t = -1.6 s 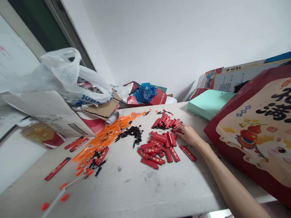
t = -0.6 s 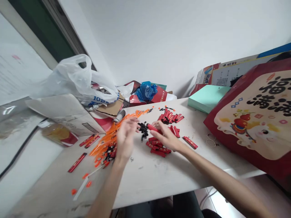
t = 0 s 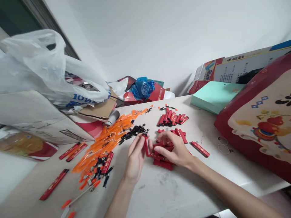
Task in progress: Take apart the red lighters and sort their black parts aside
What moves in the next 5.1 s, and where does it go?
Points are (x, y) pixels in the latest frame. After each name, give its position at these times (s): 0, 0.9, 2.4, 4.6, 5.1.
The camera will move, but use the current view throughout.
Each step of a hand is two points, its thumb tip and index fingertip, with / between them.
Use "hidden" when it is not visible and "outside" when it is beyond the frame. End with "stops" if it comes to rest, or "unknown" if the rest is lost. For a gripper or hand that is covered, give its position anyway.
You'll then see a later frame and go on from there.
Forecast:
red lighter: (147, 146) (156, 151) (155, 147) (134, 137) (133, 136)
left hand: (146, 137)/(149, 138) (159, 147)/(156, 158) (157, 152)/(160, 157) (141, 136)/(140, 134) (138, 135)/(136, 132)
right hand: (155, 149)/(158, 142) (162, 154)/(157, 151) (162, 153)/(160, 157) (142, 129)/(141, 131) (157, 148)/(158, 147)

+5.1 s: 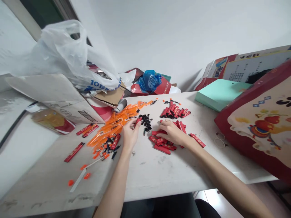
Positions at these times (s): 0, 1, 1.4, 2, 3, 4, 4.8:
red lighter: (137, 122) (160, 131) (166, 133) (172, 126) (169, 130) hidden hidden
red lighter: hidden hidden hidden hidden (186, 114) (166, 125) (166, 122)
left hand: (142, 122)/(140, 119) (164, 131)/(160, 129) (168, 134)/(169, 131) (172, 130)/(171, 124) (164, 127)/(165, 125) (161, 124)/(162, 123) (159, 126)/(161, 121)
right hand: (157, 135)/(158, 134) (166, 124)/(165, 124) (167, 123)/(165, 125) (185, 116)/(178, 105) (190, 117)/(183, 114) (163, 126)/(162, 125) (165, 122)/(162, 122)

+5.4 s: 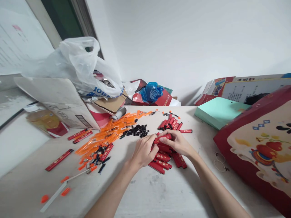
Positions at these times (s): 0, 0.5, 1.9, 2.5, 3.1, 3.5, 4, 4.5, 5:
red lighter: (164, 138) (163, 136) (163, 143) (160, 144) (166, 136) (163, 142) (157, 150) (163, 141) (163, 141)
left hand: (155, 144)/(158, 145) (156, 144)/(160, 140) (159, 145)/(167, 142) (162, 149)/(170, 138) (151, 136)/(152, 144) (141, 131)/(143, 134) (140, 132)/(143, 133) (141, 135)/(142, 137) (143, 134)/(143, 138)
right hand: (161, 139)/(159, 139) (160, 135)/(159, 138) (159, 140)/(161, 147) (163, 138)/(167, 149) (165, 131)/(168, 136) (160, 140)/(163, 139) (156, 151)/(157, 149) (166, 137)/(166, 139) (189, 133)/(187, 132)

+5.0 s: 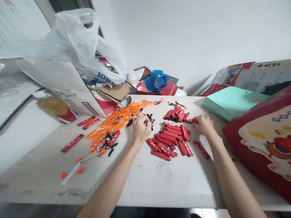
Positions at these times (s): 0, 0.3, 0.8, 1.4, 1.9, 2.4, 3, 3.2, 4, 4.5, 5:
red lighter: (192, 121) (189, 122) (179, 116) (169, 125) (169, 128) (169, 129) (171, 126) (170, 126) (170, 124) (170, 127) (170, 129)
left hand: (148, 122)/(148, 126) (149, 121)/(150, 125) (160, 125)/(160, 127) (165, 129)/(163, 132) (164, 130)/(165, 127) (163, 132)/(164, 129) (163, 134)/(164, 132) (162, 133)/(163, 132) (162, 133)/(167, 125) (162, 131)/(168, 127) (161, 132)/(167, 132)
right hand: (195, 123)/(192, 122) (192, 124)/(193, 124) (180, 118)/(177, 118) (170, 126)/(169, 125) (169, 126)/(167, 129) (169, 126)/(168, 129) (168, 127)/(167, 128) (167, 126)/(165, 127) (167, 123)/(166, 129) (164, 127)/(161, 127) (164, 128)/(162, 130)

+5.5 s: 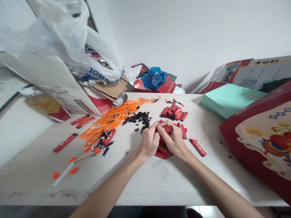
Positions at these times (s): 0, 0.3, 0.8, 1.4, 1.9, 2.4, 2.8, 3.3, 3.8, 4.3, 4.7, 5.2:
red lighter: (166, 130) (167, 130) (169, 130) (175, 123) (166, 131) (167, 128) (170, 125) (170, 125) (170, 125) hidden hidden hidden
red lighter: hidden hidden hidden hidden hidden (184, 116) (184, 116) (187, 118) (185, 110) (167, 124) (166, 126) (162, 124)
left hand: (158, 130)/(162, 133) (158, 130)/(161, 134) (158, 132)/(162, 135) (149, 120)/(148, 129) (142, 119)/(144, 122) (145, 118)/(146, 119) (146, 119)/(149, 120) (148, 122)/(149, 123) (147, 122)/(147, 123) (143, 122)/(144, 126) (143, 121)/(144, 126) (152, 125)/(153, 128)
right hand: (159, 128)/(158, 131) (160, 129)/(159, 131) (161, 128)/(161, 133) (166, 120)/(168, 121) (162, 134)/(163, 132) (164, 127)/(166, 128) (186, 117)/(185, 116) (187, 119)/(189, 119) (184, 113)/(183, 114) (169, 127)/(169, 127) (167, 129)/(166, 129) (161, 126)/(156, 126)

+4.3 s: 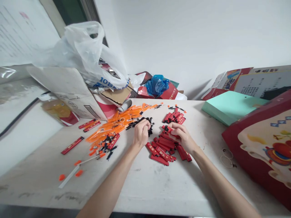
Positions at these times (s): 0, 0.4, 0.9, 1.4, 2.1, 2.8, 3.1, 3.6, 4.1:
red lighter: (170, 130) (169, 131) (165, 129) (164, 131) (165, 133) (165, 132) (165, 131) (167, 131) (167, 128)
left hand: (147, 127)/(147, 131) (147, 126)/(148, 131) (155, 130)/(156, 133) (159, 132)/(159, 133) (158, 134)/(160, 136) (158, 133)/(162, 134) (157, 132)/(161, 134) (159, 133)/(162, 134) (162, 134)/(169, 135)
right hand: (172, 132)/(171, 132) (170, 134)/(169, 134) (164, 131)/(159, 132) (163, 134)/(157, 129) (162, 135)/(157, 131) (163, 134)/(158, 132) (164, 133)/(159, 131) (166, 132)/(162, 130) (165, 130)/(163, 132)

